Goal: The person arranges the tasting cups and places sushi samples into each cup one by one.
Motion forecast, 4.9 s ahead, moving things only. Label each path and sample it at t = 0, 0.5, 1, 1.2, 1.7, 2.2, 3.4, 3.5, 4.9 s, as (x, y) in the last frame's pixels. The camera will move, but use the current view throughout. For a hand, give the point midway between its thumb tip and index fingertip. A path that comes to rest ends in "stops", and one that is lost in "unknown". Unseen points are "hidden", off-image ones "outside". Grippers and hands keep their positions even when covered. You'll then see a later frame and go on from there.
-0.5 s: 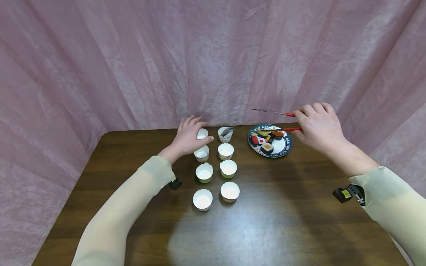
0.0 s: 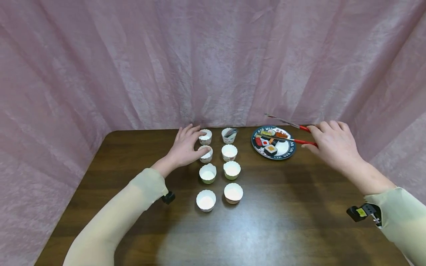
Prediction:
metal tongs with red handles: (293, 133) (295, 144) (299, 152) (299, 154) (300, 156) (303, 157) (295, 157) stops
left hand: (206, 140) (206, 150) (212, 151) (214, 151) (220, 149) (223, 149) (228, 150) unknown
right hand: (304, 138) (308, 150) (311, 158) (311, 161) (313, 164) (314, 167) (305, 166) stops

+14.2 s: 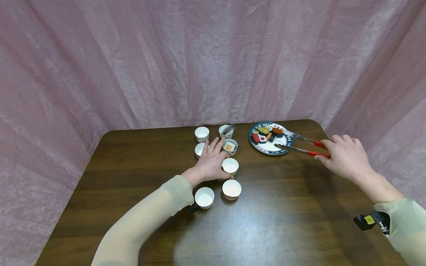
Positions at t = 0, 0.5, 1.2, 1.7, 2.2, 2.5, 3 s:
metal tongs with red handles: (306, 146) (308, 138) (302, 134) (300, 133) stops
right hand: (316, 152) (317, 143) (313, 137) stops

